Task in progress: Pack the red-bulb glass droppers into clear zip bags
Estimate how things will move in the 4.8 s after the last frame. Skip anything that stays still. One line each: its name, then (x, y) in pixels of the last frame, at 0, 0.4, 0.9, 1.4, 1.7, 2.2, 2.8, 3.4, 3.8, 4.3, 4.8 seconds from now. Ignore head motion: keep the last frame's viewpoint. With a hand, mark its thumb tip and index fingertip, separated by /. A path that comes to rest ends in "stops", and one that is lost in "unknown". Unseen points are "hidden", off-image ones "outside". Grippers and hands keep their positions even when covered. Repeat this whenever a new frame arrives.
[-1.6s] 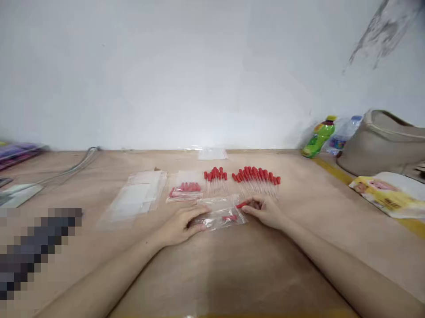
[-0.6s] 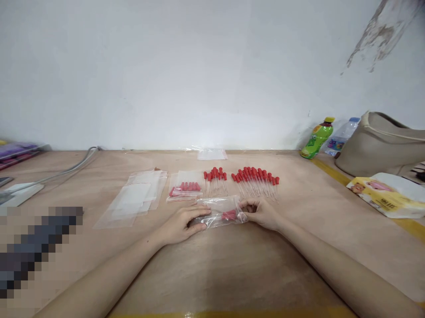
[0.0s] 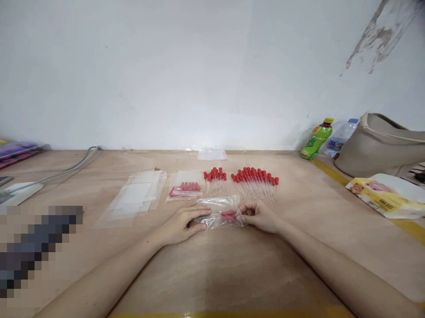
red-bulb glass dropper: hidden hidden hidden (242, 177) (259, 192) (236, 207) (218, 214) stops
red-bulb glass dropper: hidden hidden hidden hidden hidden hidden (238, 183) (238, 183) (236, 180) (256, 192) (235, 203)
right hand: (236, 220)/(239, 220) (239, 211)/(240, 211) (226, 183)/(226, 175) (240, 177)/(243, 163) (258, 188)/(269, 179) (250, 200)/(251, 200) (237, 210)/(236, 212) (236, 180)/(238, 181) (237, 178)/(238, 180) (256, 186)/(265, 178) (245, 203)/(242, 201)

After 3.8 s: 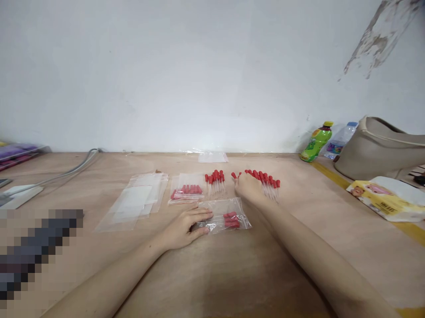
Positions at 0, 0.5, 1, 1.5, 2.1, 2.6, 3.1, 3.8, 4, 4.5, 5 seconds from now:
red-bulb glass dropper: (237, 183) (258, 194) (237, 206) (222, 212) (218, 214) stops
red-bulb glass dropper: hidden hidden hidden hidden hidden hidden (242, 184) (253, 195) (252, 196) (236, 204) (236, 205)
right hand: (238, 181)/(239, 182) (258, 189)/(266, 181) (247, 206)/(244, 204) (240, 207)/(241, 209) (241, 208)/(232, 209) (246, 188)/(246, 190) (241, 180)/(244, 184) (254, 190)/(261, 187) (254, 191)/(258, 189) (246, 201)/(245, 201) (244, 207)/(241, 205)

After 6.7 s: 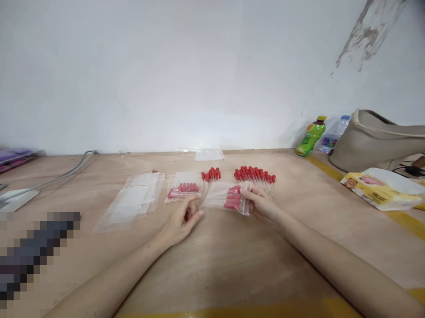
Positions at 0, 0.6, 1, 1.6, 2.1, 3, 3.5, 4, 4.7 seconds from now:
clear zip bag: (226, 198) (186, 188) (186, 183) stops
clear zip bag: (122, 208) (122, 208) (122, 208) (115, 209) (123, 198) (187, 216) (206, 213) stops
red-bulb glass dropper: hidden hidden hidden hidden (219, 180) (221, 182) (251, 193) (242, 197) (234, 205)
left hand: (201, 214)/(201, 198) (192, 188)/(188, 184) (191, 179)/(185, 173) (140, 196)/(132, 197) (142, 189)/(141, 181) (201, 229)/(208, 216) (214, 221)/(223, 212) (214, 223)/(222, 211) (213, 223)/(221, 208)
right hand: (240, 190)/(234, 189) (231, 207)/(233, 209) (236, 207)/(235, 208) (235, 208)/(235, 210) (235, 203)/(233, 202) (220, 182)/(218, 180) (247, 195)/(257, 176) (242, 193)/(249, 184) (241, 199)/(241, 195)

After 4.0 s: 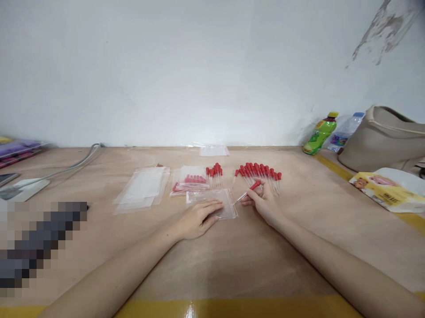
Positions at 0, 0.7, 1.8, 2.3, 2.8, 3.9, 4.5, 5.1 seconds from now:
clear zip bag: (212, 204) (212, 204) (217, 206) (216, 205) (220, 205) stops
red-bulb glass dropper: (247, 193) (239, 200) (232, 207) (223, 211) (225, 211) (224, 209) (220, 214) (221, 216)
left hand: (218, 217)/(227, 206) (217, 217)/(226, 203) (213, 221)/(219, 207) (212, 220)/(217, 200) (208, 221)/(215, 209) (211, 221)/(220, 209) (209, 221)/(215, 209) (209, 222)/(219, 213)
right hand: (247, 189)/(255, 181) (246, 194)/(245, 191) (237, 201)/(243, 201) (232, 207)/(235, 205) (238, 201)/(243, 203) (241, 208)/(240, 205) (238, 214)/(236, 217) (239, 203)/(240, 202)

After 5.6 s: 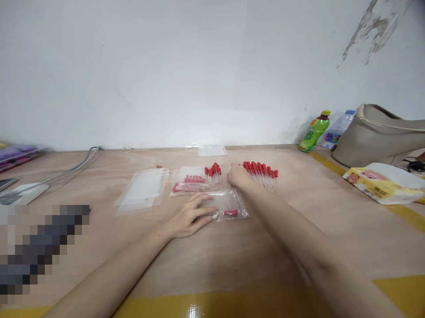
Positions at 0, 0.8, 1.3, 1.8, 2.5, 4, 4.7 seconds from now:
red-bulb glass dropper: (232, 180) (253, 191) (238, 203) (222, 210) stops
bunch of red-bulb droppers: (215, 174) (215, 174) (215, 174) (215, 174) (215, 173) (232, 175) (232, 175)
red-bulb glass dropper: hidden hidden hidden hidden hidden (247, 194) (228, 203)
left hand: (210, 218)/(219, 211) (209, 219)/(216, 205) (209, 219)/(217, 203) (210, 220)/(219, 205) (211, 220)/(219, 209) (211, 220)/(219, 206) (210, 220)/(217, 201)
right hand: (230, 175)/(231, 170) (255, 186)/(261, 181) (245, 205)/(243, 204) (240, 205)/(241, 212) (209, 172)/(217, 164) (257, 185)/(261, 186) (242, 202)/(242, 203)

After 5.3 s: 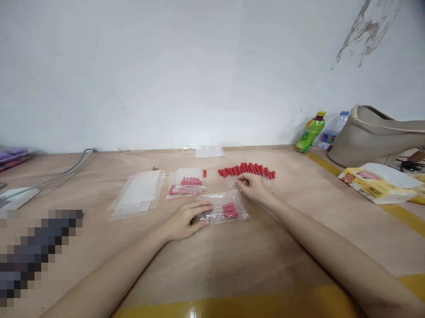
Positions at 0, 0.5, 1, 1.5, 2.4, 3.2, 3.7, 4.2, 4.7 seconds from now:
red-bulb glass dropper: (205, 180) (206, 179) (250, 183) (252, 187) (224, 203) (217, 206) stops
red-bulb glass dropper: hidden hidden hidden hidden (226, 179) (226, 179) (226, 177) (256, 172) (251, 188)
right hand: (237, 181)/(235, 183) (206, 180)/(206, 174) (250, 176)/(256, 168) (254, 184)/(264, 180) (241, 199)/(237, 197) (243, 200)/(240, 200) (224, 178)/(227, 172) (252, 169)/(260, 156) (251, 183)/(260, 182)

